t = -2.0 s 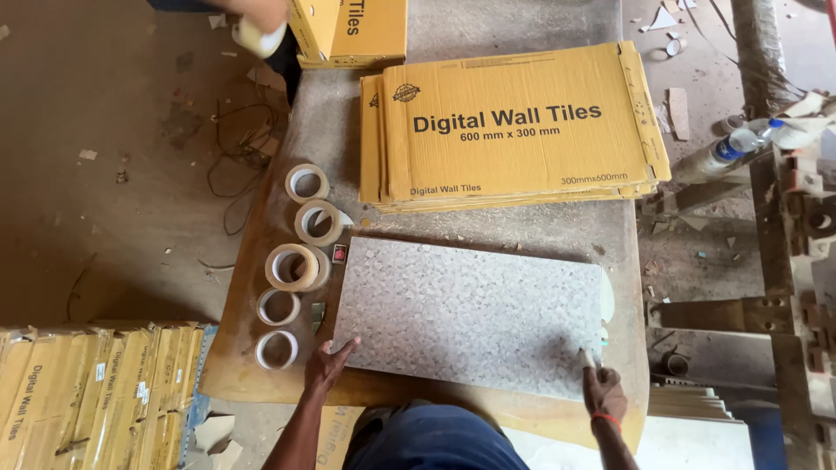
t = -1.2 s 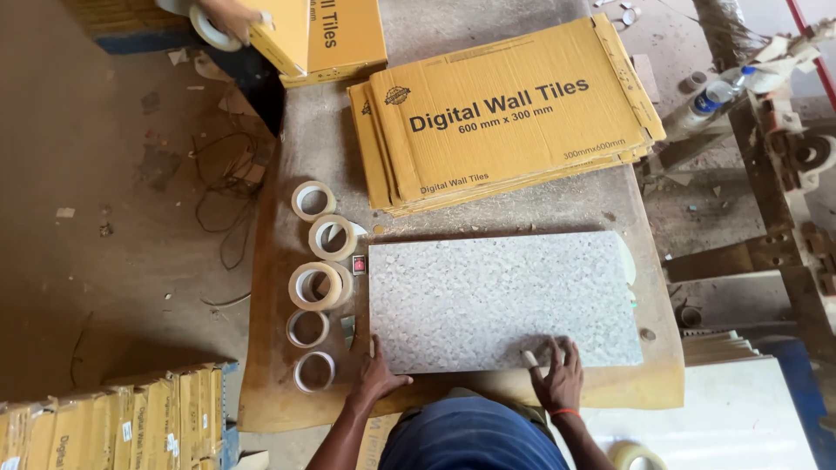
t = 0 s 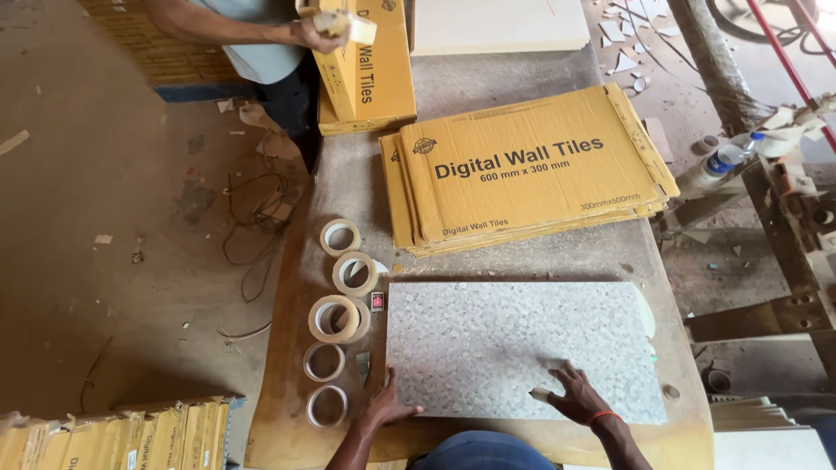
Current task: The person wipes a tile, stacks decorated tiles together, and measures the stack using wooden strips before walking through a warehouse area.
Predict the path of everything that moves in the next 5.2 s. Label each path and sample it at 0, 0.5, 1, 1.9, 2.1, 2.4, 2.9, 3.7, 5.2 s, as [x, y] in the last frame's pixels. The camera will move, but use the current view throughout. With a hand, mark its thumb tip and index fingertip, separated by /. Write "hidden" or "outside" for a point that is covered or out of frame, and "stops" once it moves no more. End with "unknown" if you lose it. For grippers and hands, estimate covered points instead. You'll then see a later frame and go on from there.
right hand: [536, 396]/[550, 370] [540, 392]/[550, 369] [540, 393]/[550, 370] [532, 397]/[538, 368] [535, 390]/[538, 367] [529, 410]/[532, 378] [528, 413]/[530, 381] [543, 405]/[534, 379] [534, 403]/[532, 380]

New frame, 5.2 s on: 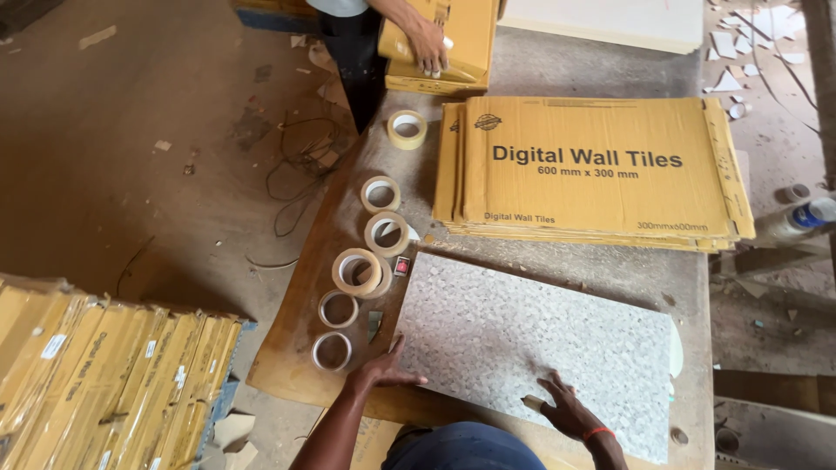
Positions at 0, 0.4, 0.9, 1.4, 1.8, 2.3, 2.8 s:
left hand: [422, 385]/[400, 333] [420, 383]/[397, 334] [417, 378]/[394, 330] stops
right hand: [535, 401]/[538, 380] [526, 404]/[533, 379] [519, 401]/[531, 377] [508, 397]/[527, 372] [524, 416]/[549, 381] [524, 400]/[547, 367] [521, 396]/[543, 361]

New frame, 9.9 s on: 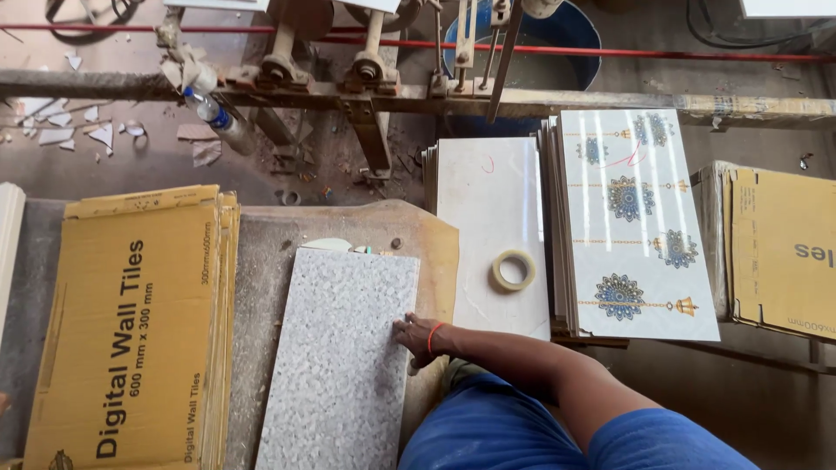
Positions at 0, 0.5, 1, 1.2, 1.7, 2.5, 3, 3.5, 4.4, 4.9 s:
right hand: [415, 373]/[397, 341] [411, 370]/[399, 338] [407, 371]/[398, 337] [402, 374]/[395, 339] [415, 389]/[404, 355] [410, 397]/[397, 366] [412, 401]/[391, 370] [411, 403]/[392, 373] [418, 390]/[418, 356] [627, 380]/[624, 369]

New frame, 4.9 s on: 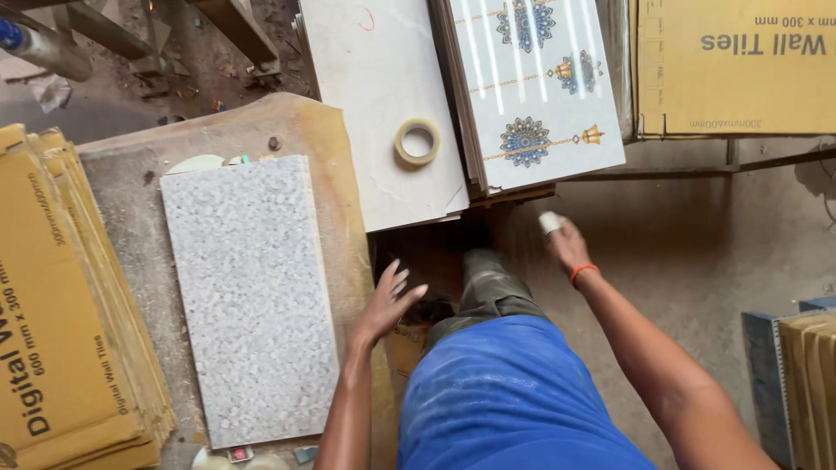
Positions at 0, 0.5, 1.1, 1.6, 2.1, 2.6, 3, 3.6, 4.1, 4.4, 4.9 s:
white tiles with blue and gold decoration: [533, 55] [528, 49] [499, 98] [458, 148] [478, 155] [543, 49] [539, 39] [512, 81] [481, 141] [461, 128] [478, 139]
left hand: [425, 289]/[393, 260] [520, 158]/[485, 162] [457, 203]/[428, 206] [386, 241]/[371, 271] [409, 247]/[395, 277] [498, 161]/[479, 176] [525, 153]/[493, 158] [480, 188]/[445, 197] [437, 227]/[423, 252] [386, 217]/[372, 246] [405, 229]/[389, 262]
right hand: [550, 225]/[548, 216] [593, 164]/[614, 153] [557, 216]/[566, 218] [509, 244]/[521, 245] [543, 243]/[546, 237] [604, 139]/[613, 129] [601, 141]/[622, 135] [574, 189]/[584, 183] [546, 242]/[553, 233] [496, 239]/[506, 234] [524, 236]/[531, 231]

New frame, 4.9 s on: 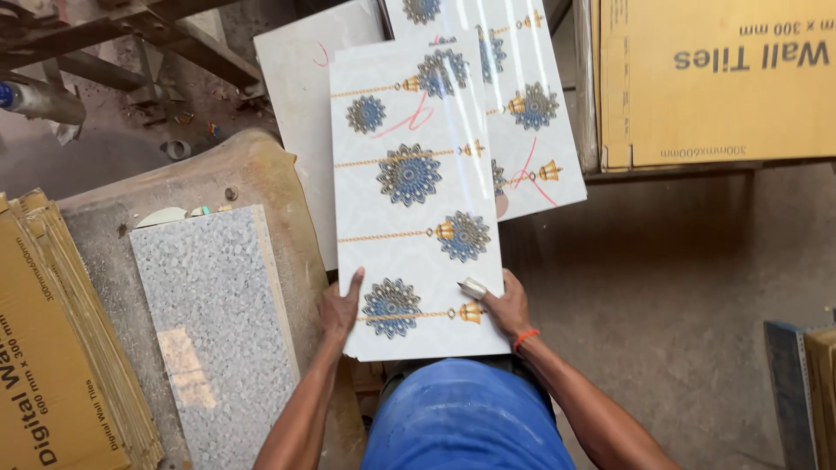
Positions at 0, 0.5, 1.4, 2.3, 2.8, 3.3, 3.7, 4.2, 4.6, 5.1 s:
white tiles with blue and gold decoration: [415, 192] [464, 123] [472, 96] [438, 179] [437, 180] [439, 178] [481, 113] [490, 89] [484, 81] [468, 72]
left hand: [359, 275]/[348, 304] [414, 203]/[407, 233] [448, 189]/[417, 193] [411, 257]/[404, 262] [411, 239]/[398, 244] [407, 199]/[397, 215] [448, 144]/[418, 173] [441, 116]/[419, 140] [469, 211]/[442, 195] [445, 101]/[406, 91]
right hand: [470, 287]/[482, 277] [531, 209]/[541, 201] [537, 188]/[548, 186] [515, 275]/[523, 264] [507, 260]/[517, 254] [538, 269]/[534, 267] [591, 216]/[571, 212] [603, 201]/[583, 192] [583, 194]/[603, 187] [499, 107]/[494, 71]

